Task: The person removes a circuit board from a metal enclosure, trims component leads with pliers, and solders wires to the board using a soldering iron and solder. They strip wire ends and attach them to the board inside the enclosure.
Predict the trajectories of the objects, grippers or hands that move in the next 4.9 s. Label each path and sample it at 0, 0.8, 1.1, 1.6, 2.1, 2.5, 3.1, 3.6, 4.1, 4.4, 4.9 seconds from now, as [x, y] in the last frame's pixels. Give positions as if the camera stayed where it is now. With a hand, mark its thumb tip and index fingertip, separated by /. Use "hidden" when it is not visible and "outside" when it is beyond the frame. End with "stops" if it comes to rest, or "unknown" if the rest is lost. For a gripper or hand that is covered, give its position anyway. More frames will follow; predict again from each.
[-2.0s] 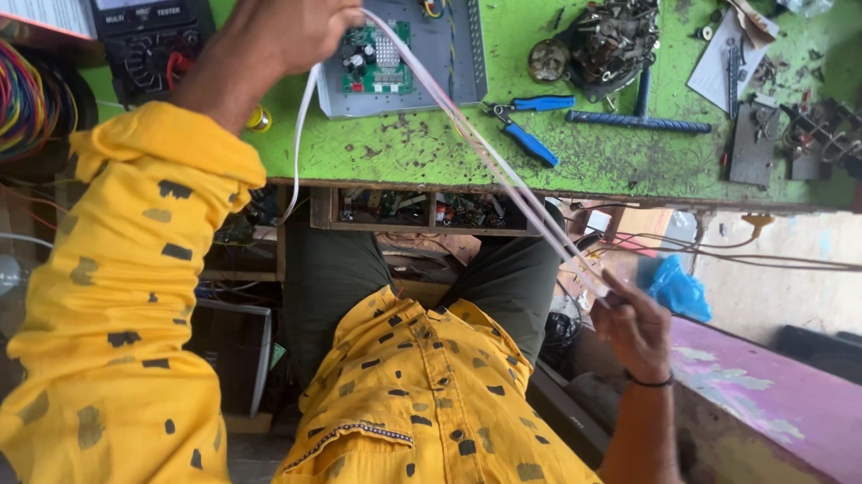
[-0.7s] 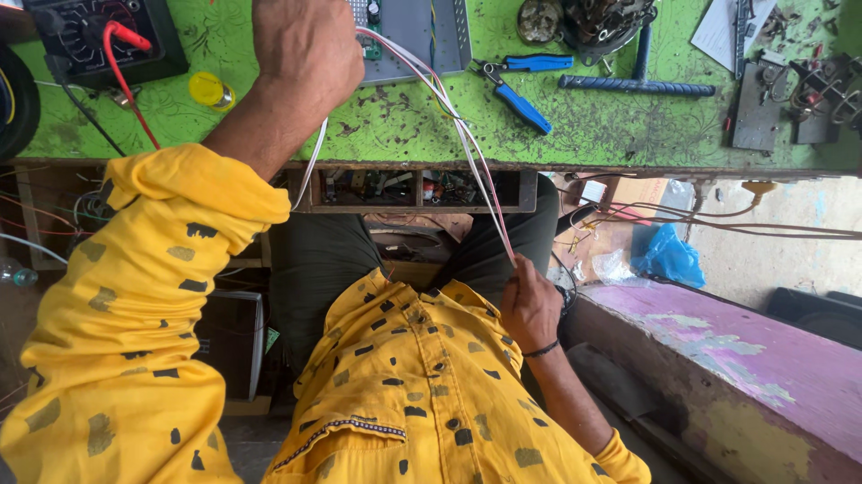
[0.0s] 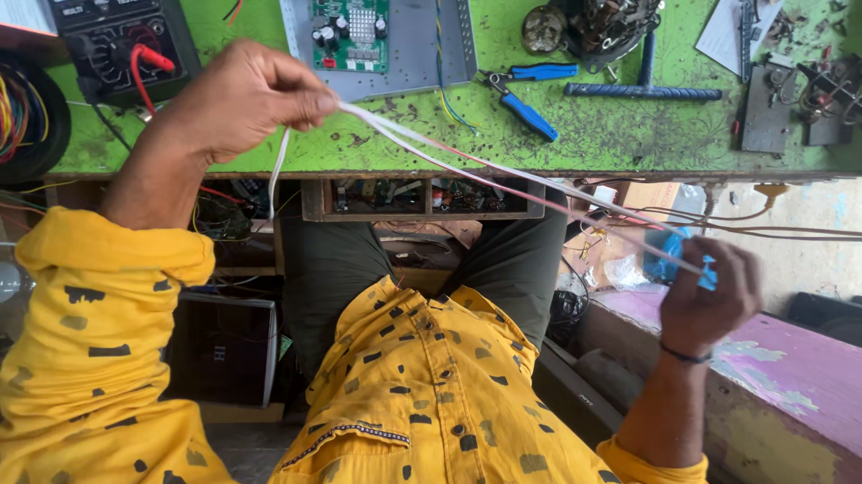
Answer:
white and red ribbon cable: [465, 161] [454, 127] [464, 126] [506, 188] [523, 231] [502, 315] [431, 267] [483, 221] [431, 177] [450, 183] [464, 191]
blue-handled cutting pliers: [525, 90] [525, 90] [525, 90] [525, 90] [525, 90] [525, 90] [525, 90] [525, 90] [575, 99] [451, 263] [449, 259]
left hand: [335, 101]/[338, 105] [311, 54]/[311, 60] [318, 53]/[318, 59] [370, 159]/[366, 167] [390, 213]/[393, 202] [421, 268]/[414, 265] [413, 260]/[419, 253] [404, 264]/[420, 262] [396, 232]/[414, 212] [413, 244]/[440, 217] [420, 260]/[447, 230]
right hand: [699, 245]/[696, 246] [711, 294]/[693, 294] [711, 266]/[698, 261] [834, 251]/[810, 238] [837, 258]/[835, 255] [637, 311]/[637, 292] [436, 265]/[440, 253] [491, 135]/[531, 71] [568, 113]/[569, 80] [445, 293]/[440, 245] [442, 280]/[439, 241]

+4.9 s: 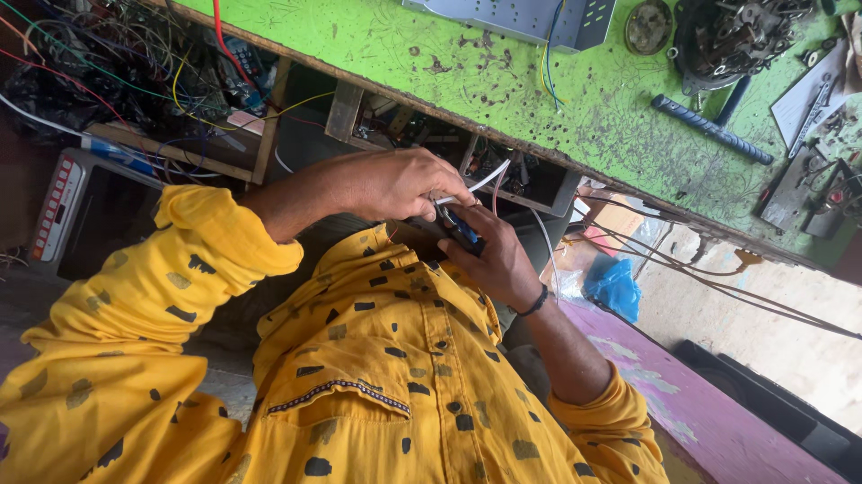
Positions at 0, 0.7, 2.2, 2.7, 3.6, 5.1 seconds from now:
white and red ribbon cable: [501, 167] [491, 174] [481, 108] [481, 113] [439, 148] [474, 216]
blue-handled cutting pliers: [461, 229] [452, 267] [505, 240] [504, 237] [527, 243] [586, 198]
left hand: [431, 220]/[469, 200] [424, 215]/[461, 196] [513, 192]/[520, 181] [512, 190]/[523, 179] [514, 209]/[522, 187] [474, 202]/[480, 221]
right hand: [445, 247]/[452, 207] [443, 288]/[441, 250] [479, 249]/[487, 217] [481, 247]/[480, 220] [502, 265]/[499, 253] [555, 178]/[593, 165]

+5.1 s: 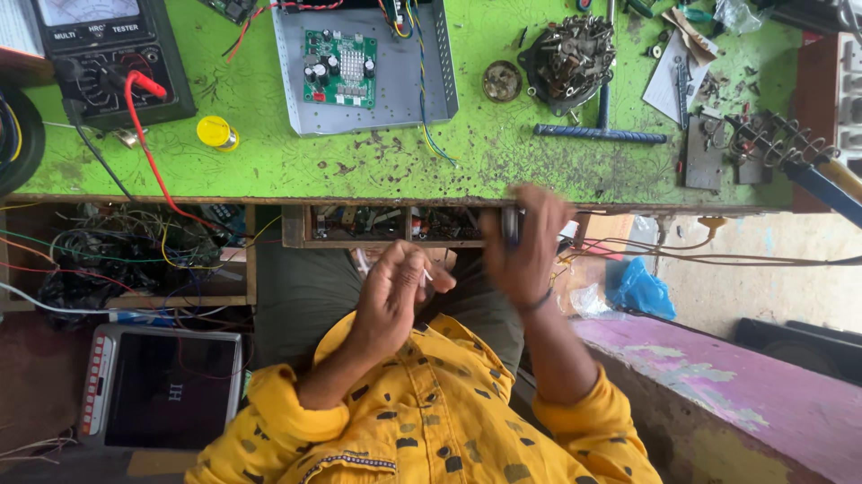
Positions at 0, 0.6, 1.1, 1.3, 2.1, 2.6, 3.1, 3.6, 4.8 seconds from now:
white and red ribbon cable: [424, 273] [430, 257] [413, 268] [438, 261] [438, 300] [427, 275] [369, 218] [366, 232] [394, 275]
blue-handled cutting pliers: [510, 225] [515, 162] stops
red-and-black-handled wire stripper: hidden hidden hidden hidden [496, 339] [509, 328] [474, 371] [518, 348] [440, 278]
left hand: [418, 261]/[433, 276] [421, 264]/[433, 255] [403, 259]/[410, 257] [439, 268]/[436, 264] [438, 280]/[437, 288] [421, 257]/[423, 254] [372, 220]/[376, 209] [380, 226]/[382, 234] [414, 275]/[415, 268]

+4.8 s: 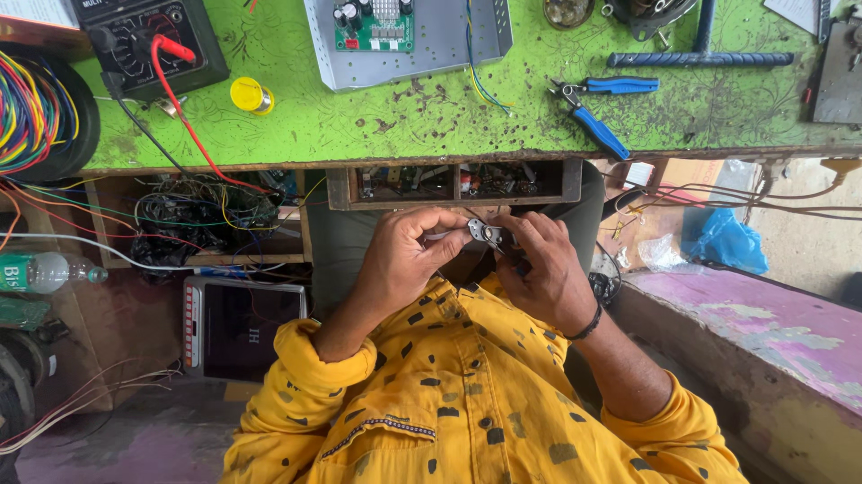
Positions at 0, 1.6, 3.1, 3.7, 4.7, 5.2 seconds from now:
white and red ribbon cable: [444, 235] [454, 226] [406, 183] [401, 185] [404, 246] [414, 253]
red-and-black-handled wire stripper: [494, 239] [490, 244] hidden [720, 44] stops
small round flux tin: [567, 9] [567, 9] [567, 9] [567, 9] [504, 122] [445, 205]
left hand: [466, 235]/[467, 228] [461, 232]/[465, 227] [399, 87]/[406, 79] [415, 95]/[422, 87] [433, 151]/[426, 147] [421, 198]/[414, 199]

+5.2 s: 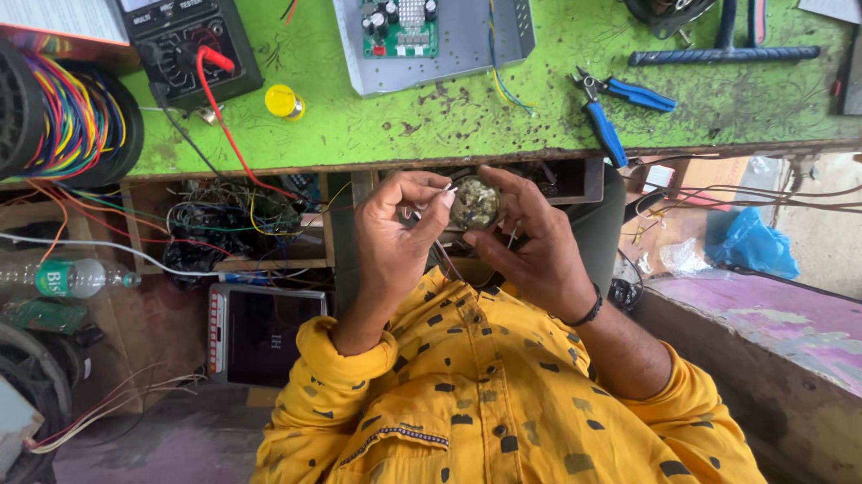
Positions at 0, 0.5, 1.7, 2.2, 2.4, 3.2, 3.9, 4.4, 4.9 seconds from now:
white and red ribbon cable: [442, 253] [441, 257] [444, 255] [444, 256] [444, 255] [443, 255] [435, 252] [360, 234] [327, 190]
small round flux tin: [473, 204] [470, 213] [477, 208] [477, 208] [480, 206] [476, 213] [587, 2] [575, 1] [575, 1]
yellow solder spool: [284, 102] [284, 102] [284, 102] [284, 102] [284, 102] [284, 102] [284, 102] [403, 103] [513, 104]
left hand: [448, 198]/[442, 199] [449, 201]/[443, 203] [447, 216]/[442, 231] [446, 216]/[446, 225] [446, 214]/[448, 222] [441, 208]/[437, 211] [435, 206]/[436, 205] [314, 262]/[299, 257] [401, 29]/[392, 16]
right hand: [470, 240]/[486, 167] [468, 249]/[486, 181] [479, 242]/[487, 181] [486, 239]/[485, 183] [485, 238]/[493, 179] [476, 250]/[491, 180] [575, 43]/outside [306, 101]/[287, 76] [519, 133]/[534, 81]

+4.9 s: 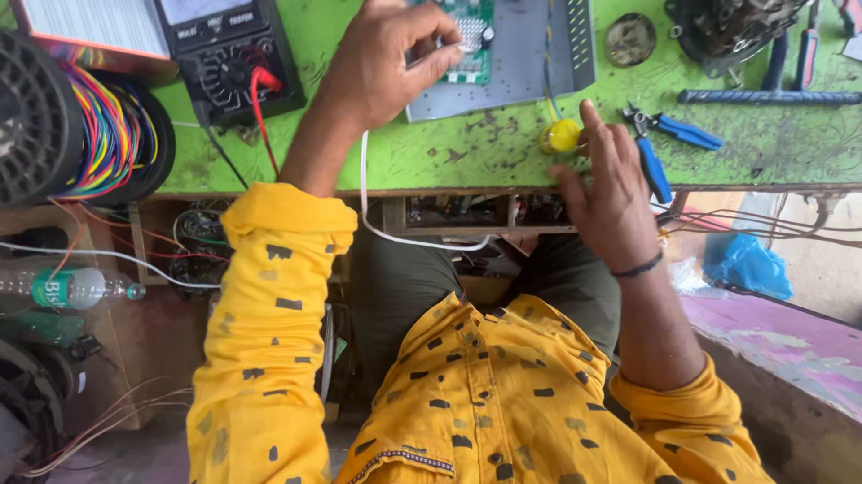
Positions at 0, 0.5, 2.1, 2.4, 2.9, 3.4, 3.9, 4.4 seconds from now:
white and red ribbon cable: [366, 215] [438, 189] [408, 179] [399, 173] [410, 171] stops
yellow solder spool: [562, 137] [564, 118] stops
gray metal enclosure with circuit board: [501, 47] [513, 49] [483, 73] [474, 97] stops
blue-handled soldering iron: hidden hidden [797, 290] [737, 259] [728, 254] [728, 250] [725, 246] [722, 247]
left hand: [455, 58]/[446, 43] [494, 79]/[488, 68] [459, 92]/[464, 79] [448, 94]/[453, 78] [460, 88]/[462, 80] stops
right hand: [562, 164]/[583, 115] [564, 133]/[574, 129] [783, 333]/[770, 313] [748, 271]/[738, 248] [722, 250]/[718, 236] [719, 251]/[720, 231] stops

